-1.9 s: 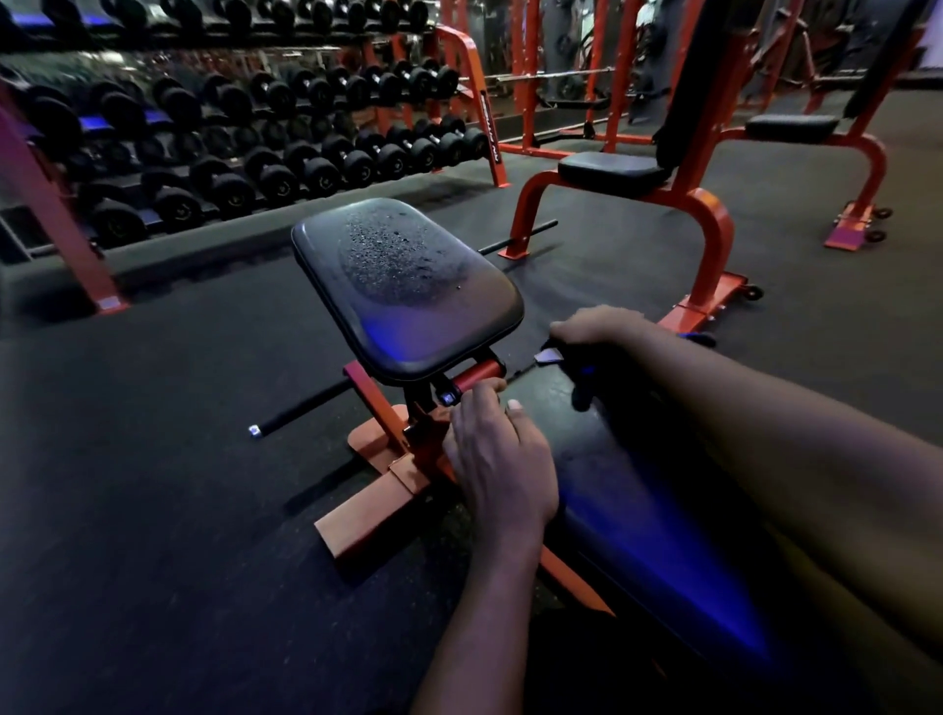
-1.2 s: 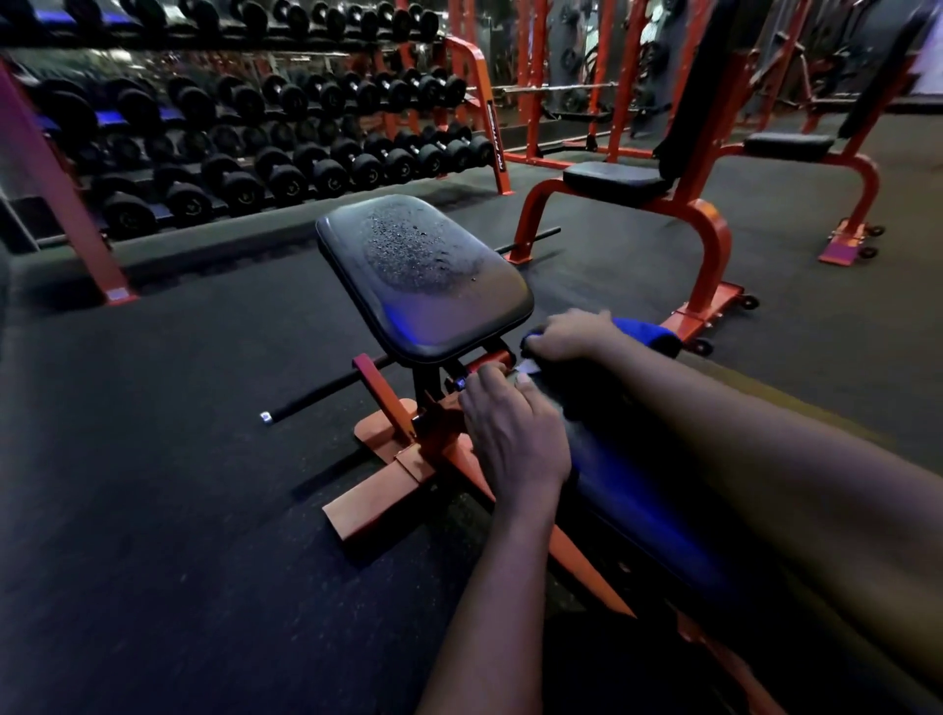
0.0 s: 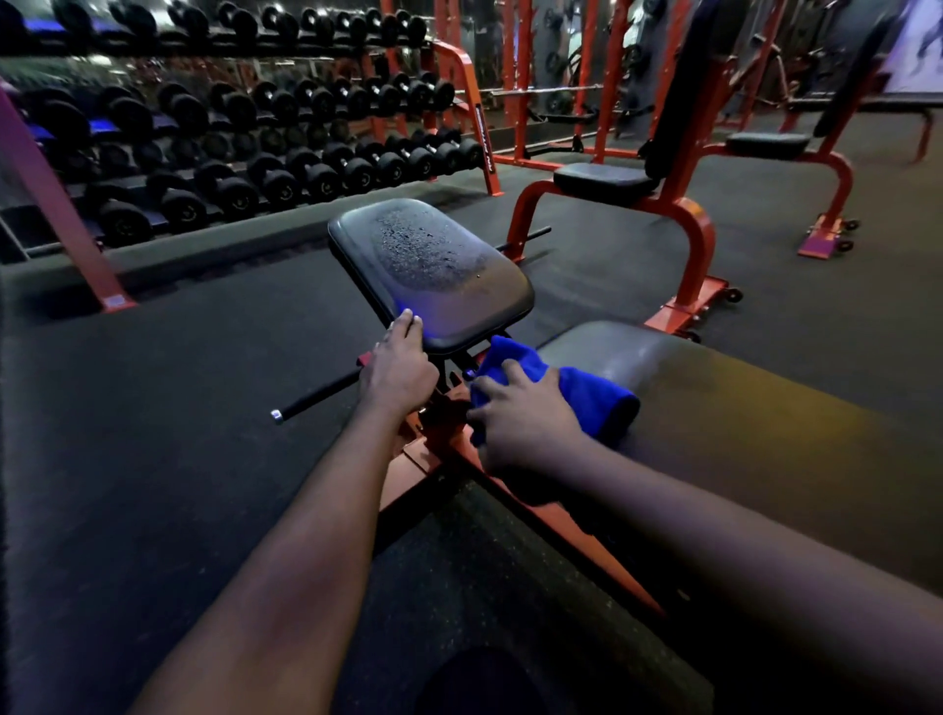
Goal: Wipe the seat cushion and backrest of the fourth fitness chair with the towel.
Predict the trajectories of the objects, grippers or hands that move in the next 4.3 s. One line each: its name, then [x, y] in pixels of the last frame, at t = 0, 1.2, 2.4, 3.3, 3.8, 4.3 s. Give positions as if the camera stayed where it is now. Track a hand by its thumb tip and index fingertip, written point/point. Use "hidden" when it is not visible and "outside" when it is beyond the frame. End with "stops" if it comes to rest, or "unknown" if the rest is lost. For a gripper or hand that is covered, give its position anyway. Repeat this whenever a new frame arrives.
blue towel: [557, 395] [624, 457] [798, 597] outside outside outside
left hand: [419, 360]/[414, 317] [483, 371]/[493, 387] [508, 392]/[500, 383] [771, 504]/[771, 459] [941, 565]/outside outside
right hand: [476, 441]/[467, 413] [544, 476]/[527, 413] [728, 617]/[677, 511] outside outside outside

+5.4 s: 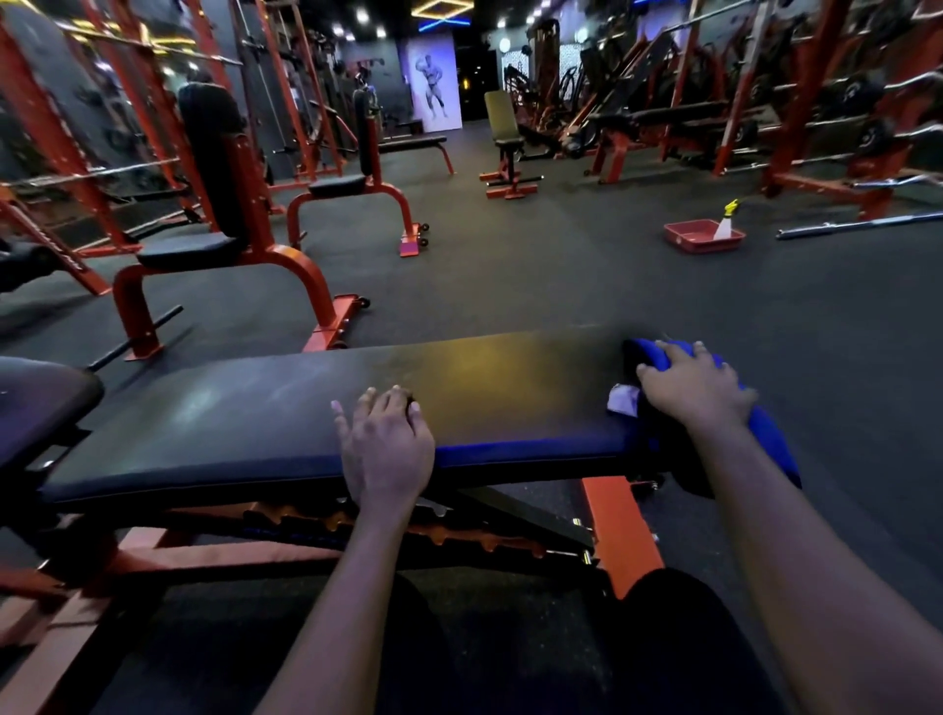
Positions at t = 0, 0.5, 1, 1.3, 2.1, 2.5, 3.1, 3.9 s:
blue towel: [704, 413] [535, 415] [174, 426] outside outside outside outside outside
left hand: [411, 405]/[399, 389] [368, 397]/[374, 380] outside/[2, 427] outside outside outside outside outside
right hand: [648, 366]/[669, 342] [471, 401]/[470, 385] [132, 392]/[136, 387] outside outside outside outside outside

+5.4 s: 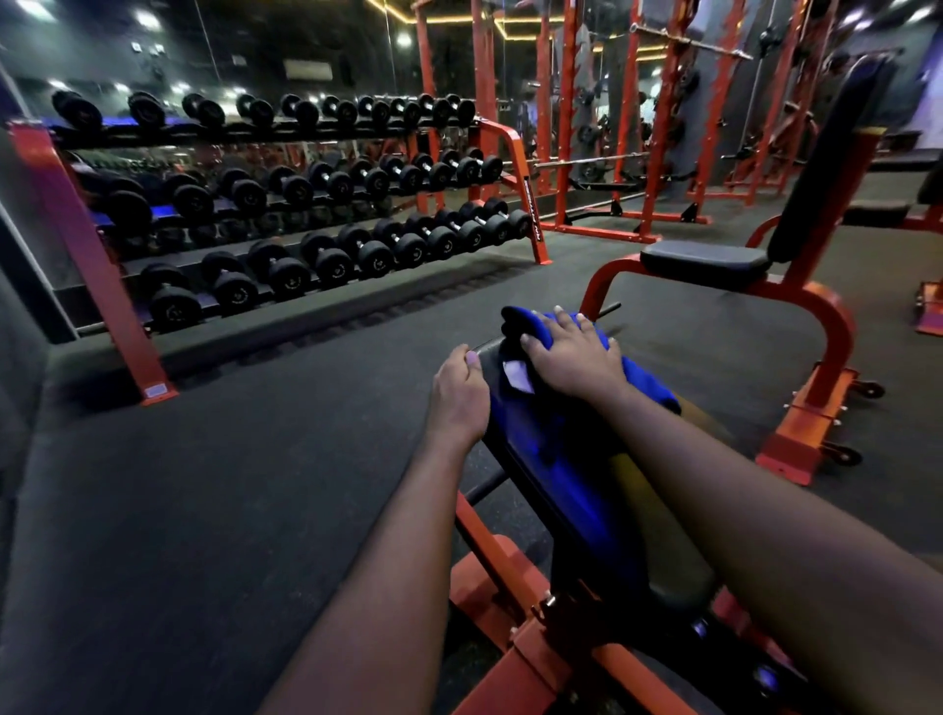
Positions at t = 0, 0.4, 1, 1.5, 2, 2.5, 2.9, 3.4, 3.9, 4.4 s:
blue towel: [586, 369] [626, 387] [687, 438] [705, 456] [710, 464] [653, 513] [623, 481] [712, 516] [717, 500] [660, 455]
left hand: [468, 353]/[465, 345] [464, 357]/[476, 363] [464, 359]/[474, 369] [465, 358]/[474, 367] [466, 360]/[473, 366] [455, 360]/[468, 369] [438, 344]/[461, 371] [473, 368]/[458, 381] [470, 371]/[455, 371] [465, 372]/[462, 381]
right hand: [527, 336]/[540, 312] [565, 353]/[574, 326] [627, 402]/[640, 368] [663, 412]/[683, 384] [679, 415]/[715, 398] [571, 472]/[591, 417] [546, 457]/[553, 400] [672, 466]/[719, 448] [695, 466]/[747, 459] [587, 419]/[597, 371]

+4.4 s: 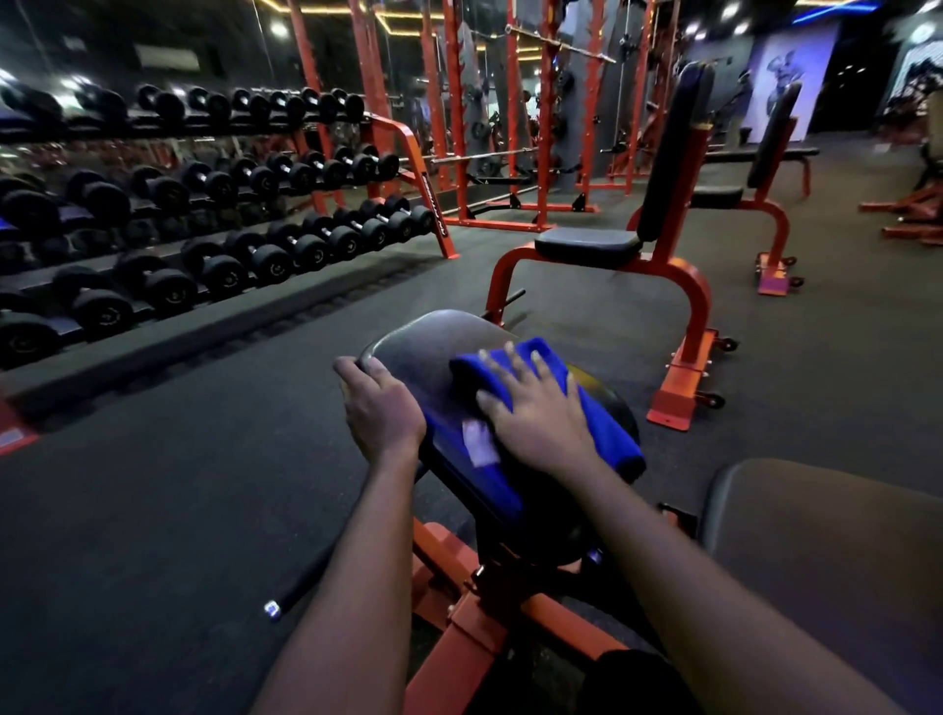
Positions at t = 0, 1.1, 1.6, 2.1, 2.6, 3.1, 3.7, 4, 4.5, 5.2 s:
blue towel: [548, 413] [498, 382] [467, 415] [516, 463] [481, 414] [444, 370] [476, 332] [501, 351] [542, 364] [562, 412]
left hand: [364, 361]/[364, 371] [298, 352]/[343, 356] [275, 361]/[324, 365] [300, 350]/[356, 361] [288, 367]/[341, 368] [295, 361]/[336, 360] [358, 366]/[369, 379] [372, 383]/[361, 373] [374, 382]/[365, 377] [371, 385]/[362, 382]
right hand: [483, 390]/[488, 346] [440, 376]/[431, 336] [407, 444]/[385, 399] [452, 482]/[440, 419] [411, 429]/[409, 374] [373, 369]/[381, 323] [416, 314]/[432, 302] [453, 340]/[452, 310] [499, 341]/[501, 318] [515, 391]/[517, 354]

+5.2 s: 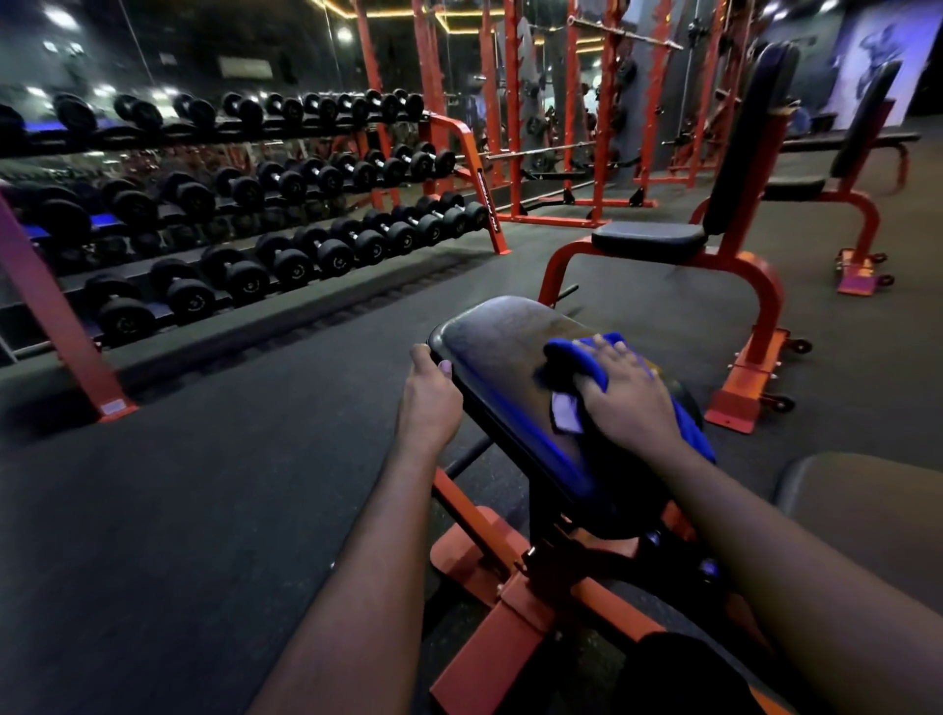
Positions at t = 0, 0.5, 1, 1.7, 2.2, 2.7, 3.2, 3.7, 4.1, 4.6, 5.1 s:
blue towel: [626, 398] [643, 411] [628, 427] [566, 341] [532, 304] [499, 302] [497, 303] [493, 366] [511, 391] [562, 455] [601, 507]
left hand: [442, 362]/[433, 360] [442, 363]/[433, 358] [442, 366]/[433, 358] [438, 371]/[432, 359] [443, 341]/[436, 350] [439, 343]/[436, 356] [388, 362]/[391, 373] [347, 362]/[353, 370] [339, 371]/[351, 383] [370, 365]/[378, 376] [438, 359]/[437, 367]
right hand: [580, 375]/[582, 340] [609, 369]/[630, 341] [578, 396]/[589, 354] [507, 326]/[518, 299] [474, 293]/[484, 296] [444, 307]/[470, 310] [430, 308]/[457, 312] [430, 406]/[420, 390] [449, 416]/[434, 396] [491, 463]/[471, 426] [536, 529]/[526, 456]

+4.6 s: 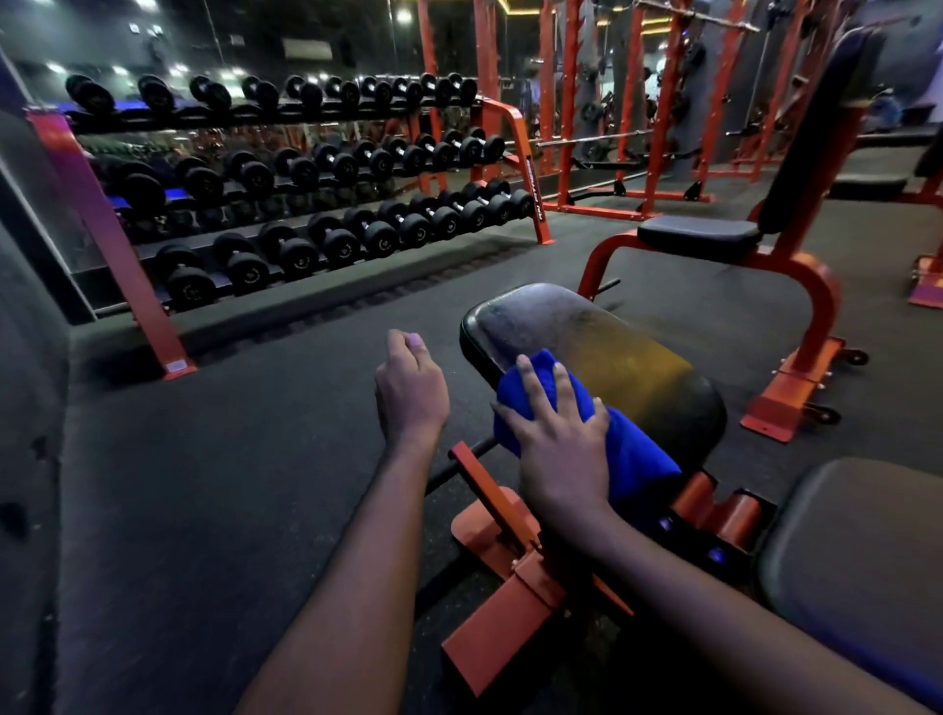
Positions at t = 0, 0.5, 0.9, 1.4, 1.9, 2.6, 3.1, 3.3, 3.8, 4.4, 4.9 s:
blue towel: [582, 435] [615, 487] [647, 460] [664, 446] [695, 415] [689, 387] [629, 336] [576, 301] [571, 304] [589, 352] [577, 352]
left hand: [411, 338]/[417, 350] [472, 338]/[471, 346] [493, 345]/[476, 350] [486, 365]/[471, 349] [496, 351]/[484, 345] [493, 357]/[481, 341] [495, 357]/[481, 339] [493, 357]/[480, 338] [491, 356]/[476, 337] [474, 359]/[473, 341] [472, 370]/[473, 344]
right hand: [514, 435]/[498, 402] [551, 502]/[547, 434] [632, 437]/[686, 422] [661, 423]/[712, 425] [728, 378]/[739, 405] [660, 338]/[667, 351] [600, 307]/[605, 314] [551, 277]/[558, 286] [546, 284]/[546, 277] [524, 331]/[526, 301] [520, 338]/[514, 306]

